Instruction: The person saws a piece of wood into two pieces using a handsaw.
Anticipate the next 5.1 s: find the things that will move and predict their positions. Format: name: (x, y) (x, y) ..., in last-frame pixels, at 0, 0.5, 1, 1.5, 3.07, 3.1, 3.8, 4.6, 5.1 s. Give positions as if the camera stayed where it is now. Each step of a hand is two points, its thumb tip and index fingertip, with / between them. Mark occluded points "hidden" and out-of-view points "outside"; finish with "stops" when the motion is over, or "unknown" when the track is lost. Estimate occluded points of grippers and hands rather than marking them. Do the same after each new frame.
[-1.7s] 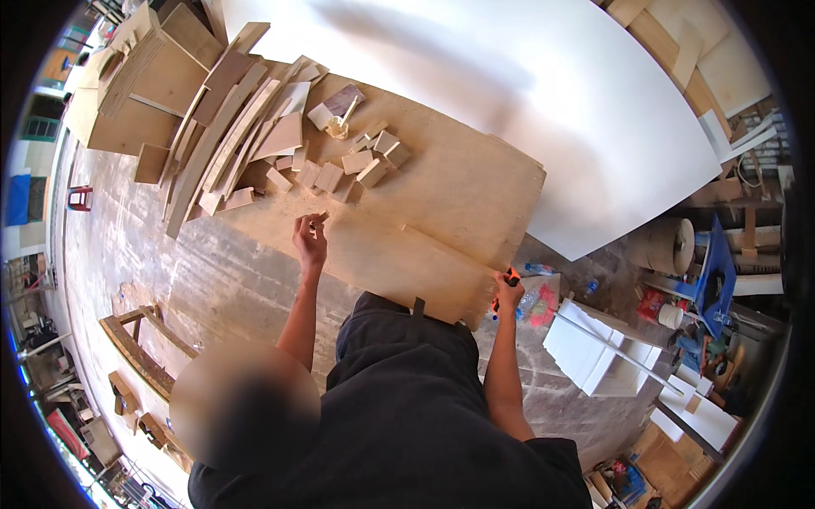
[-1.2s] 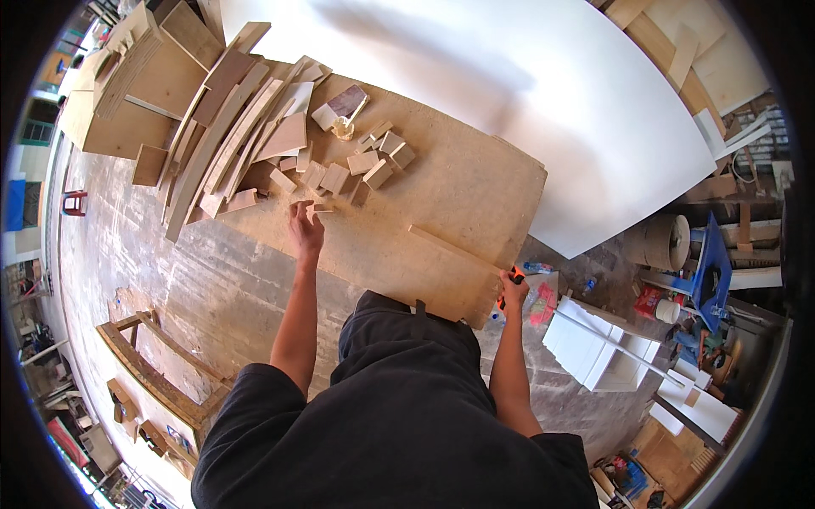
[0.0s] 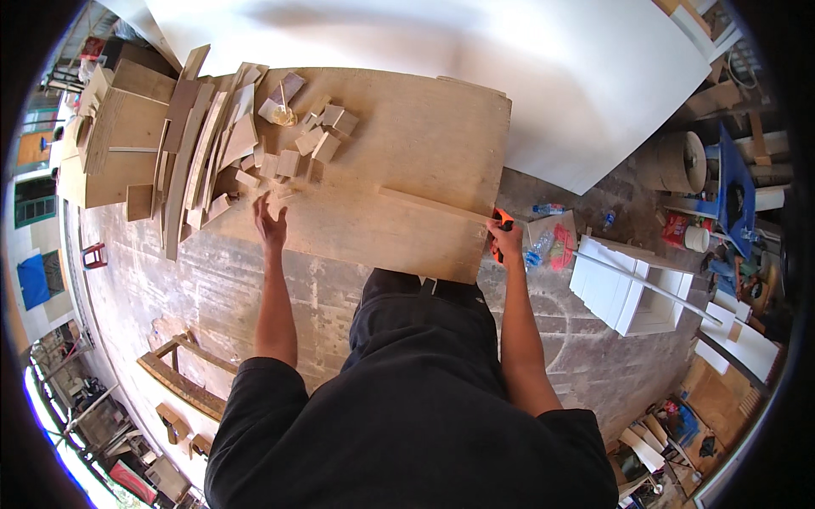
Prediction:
handsaw with orange handle: (500, 227) (498, 218) (498, 225) (497, 225) (500, 219) (504, 219) (487, 156) (515, 186) (512, 226)
left hand: (283, 207)/(270, 191) (375, 205)/(375, 197) (474, 219)/(478, 213) (475, 220)/(477, 215) (467, 215)/(464, 200) (468, 216)/(465, 200) (472, 219)/(469, 207) (467, 219)/(466, 214) (480, 225)/(476, 220)
right hand: (488, 221)/(490, 224) (481, 223)/(486, 224) (484, 225)/(486, 224) (488, 222)/(486, 225) (490, 218)/(490, 225) (492, 218)/(491, 225) (459, 159)/(470, 171) (502, 180)/(504, 182) (498, 223)/(501, 224)

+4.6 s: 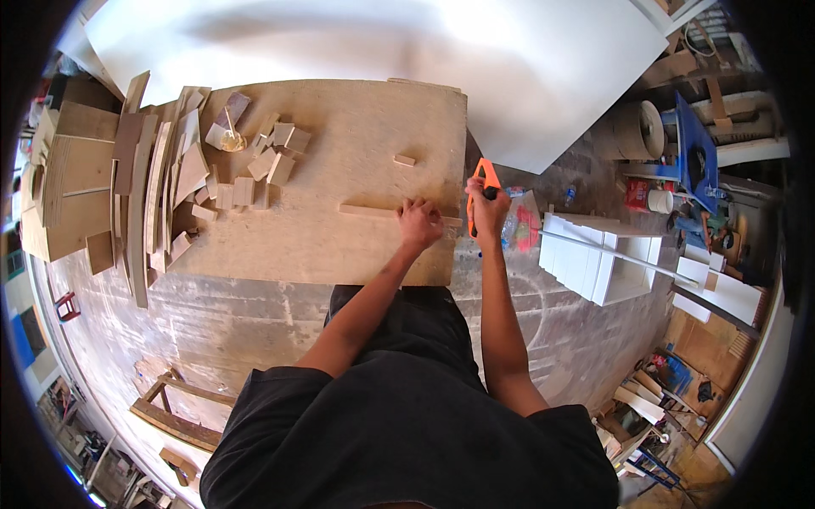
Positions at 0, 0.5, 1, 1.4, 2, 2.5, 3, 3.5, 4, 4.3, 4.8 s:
handsaw with orange handle: (483, 185) (481, 221) (472, 220) (473, 217) (471, 220) (470, 221) (468, 222) (471, 222) (520, 246) (492, 249) (489, 233)
long narrow wood strip: (399, 214) (413, 222) (414, 222) (413, 221) (414, 221) (416, 220) (416, 219) (416, 219) (423, 223) (413, 224) (413, 224)
left hand: (436, 220)/(435, 215) (450, 225)/(446, 220) (448, 223)/(443, 220) (449, 223)/(444, 220) (449, 221)/(444, 220) (452, 197)/(449, 178) stops
right hand: (470, 181)/(471, 181) (468, 219)/(471, 220) (459, 220)/(462, 220) (456, 220)/(462, 216) (453, 221)/(461, 218) (451, 222)/(459, 223) (450, 224)/(458, 224) (452, 223)/(463, 222) (515, 264)/(510, 275) (483, 271)/(479, 283) (486, 249)/(483, 266)

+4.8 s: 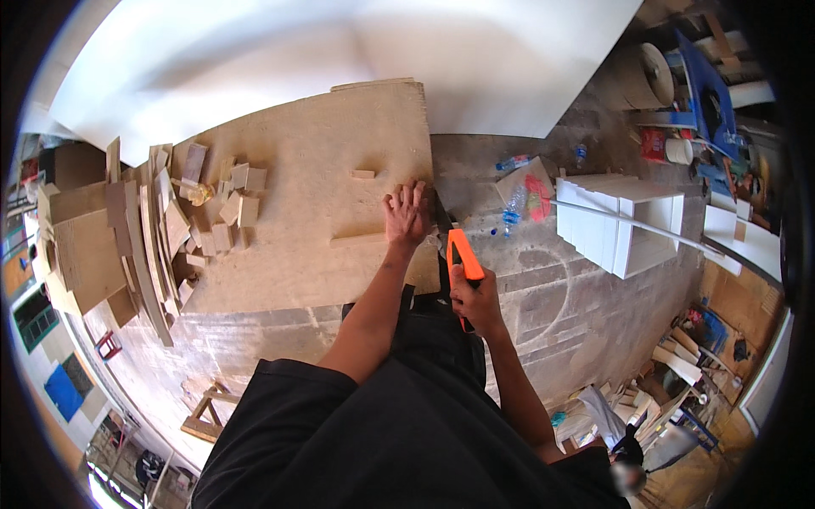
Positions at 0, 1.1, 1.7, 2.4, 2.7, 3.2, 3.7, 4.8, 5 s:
handsaw with orange handle: (456, 244) (464, 255) (466, 259) (460, 259) (459, 259) (457, 248) (455, 246) (459, 248) (461, 253)
right hand: (452, 265)/(454, 281) (463, 279)/(470, 303) (466, 283)/(469, 305) (457, 283)/(460, 304) (454, 282)/(461, 302) (453, 268)/(457, 289) (451, 267)/(456, 288) (455, 263)/(459, 285) (459, 274)/(462, 294)

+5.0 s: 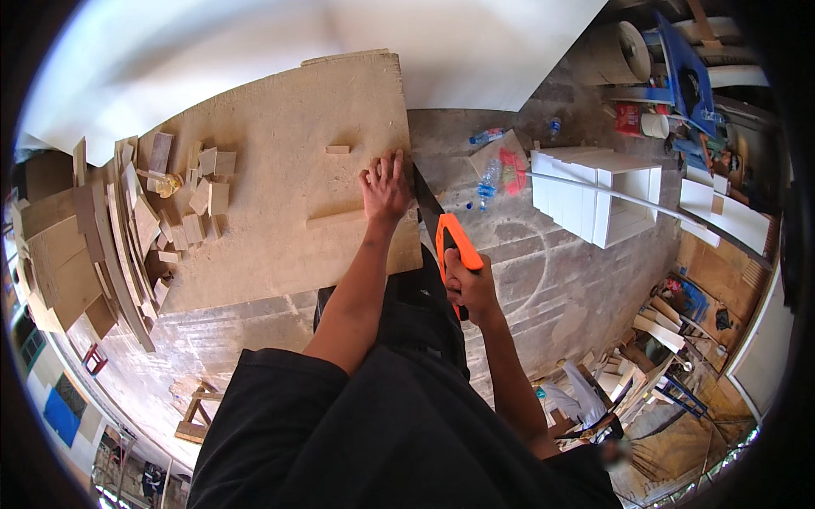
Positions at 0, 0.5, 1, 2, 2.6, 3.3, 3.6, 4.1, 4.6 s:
handsaw with orange handle: (447, 229) (443, 216) (442, 232) (439, 219) (442, 219) (449, 243) (445, 249) (443, 241) (439, 236)
right hand: (446, 251)/(451, 272) (436, 230)/(439, 249) (435, 245)/(441, 265) (434, 236)/(438, 256) (435, 236)/(439, 256) (445, 267)/(451, 285) (439, 274)/(440, 294) (436, 266)/(438, 289) (424, 262)/(439, 278)

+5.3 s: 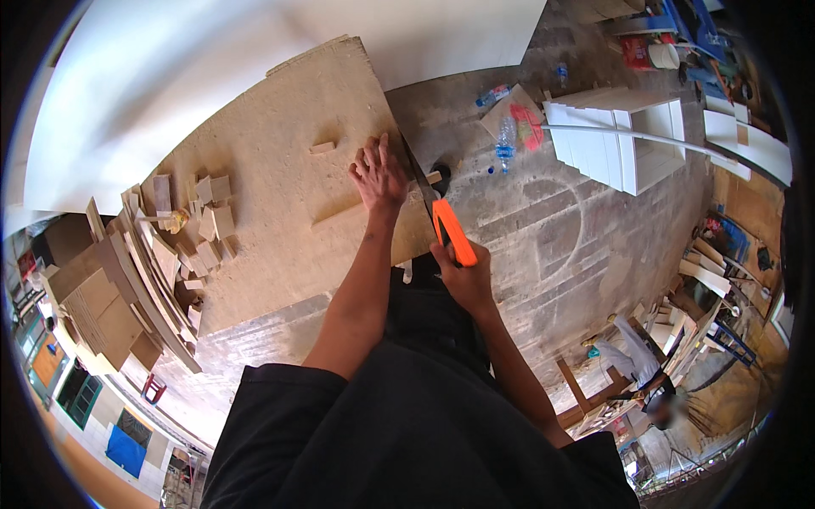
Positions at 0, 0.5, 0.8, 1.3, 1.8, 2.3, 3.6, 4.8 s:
handsaw with orange handle: (443, 216) (440, 217) (438, 212) (446, 222) (442, 218) (449, 230) (472, 163) (436, 162)
right hand: (433, 247)/(449, 257) (431, 247)/(444, 256) (429, 240)/(443, 252) (437, 253)/(454, 267) (435, 253)/(447, 260) (439, 257)/(454, 269) (448, 175)/(459, 170) (431, 172)/(432, 176)

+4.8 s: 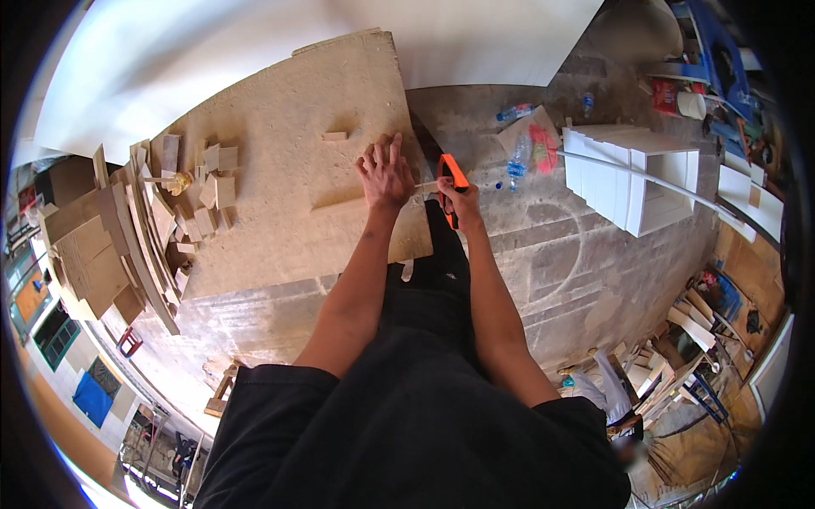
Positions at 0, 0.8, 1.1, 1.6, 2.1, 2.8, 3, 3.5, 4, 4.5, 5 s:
handsaw with orange handle: (447, 171) (448, 217) (443, 220) (438, 208) (443, 214) (439, 217) (442, 226) (441, 235) (442, 236) (443, 236) (443, 244)
right hand: (440, 180)/(440, 184) (445, 246)/(446, 258) (438, 248)/(439, 259) (433, 233)/(436, 249) (436, 238)/(438, 253) (431, 245)/(432, 257) (432, 254)/(434, 265) (432, 261)/(434, 273) (434, 264)/(436, 273) stops

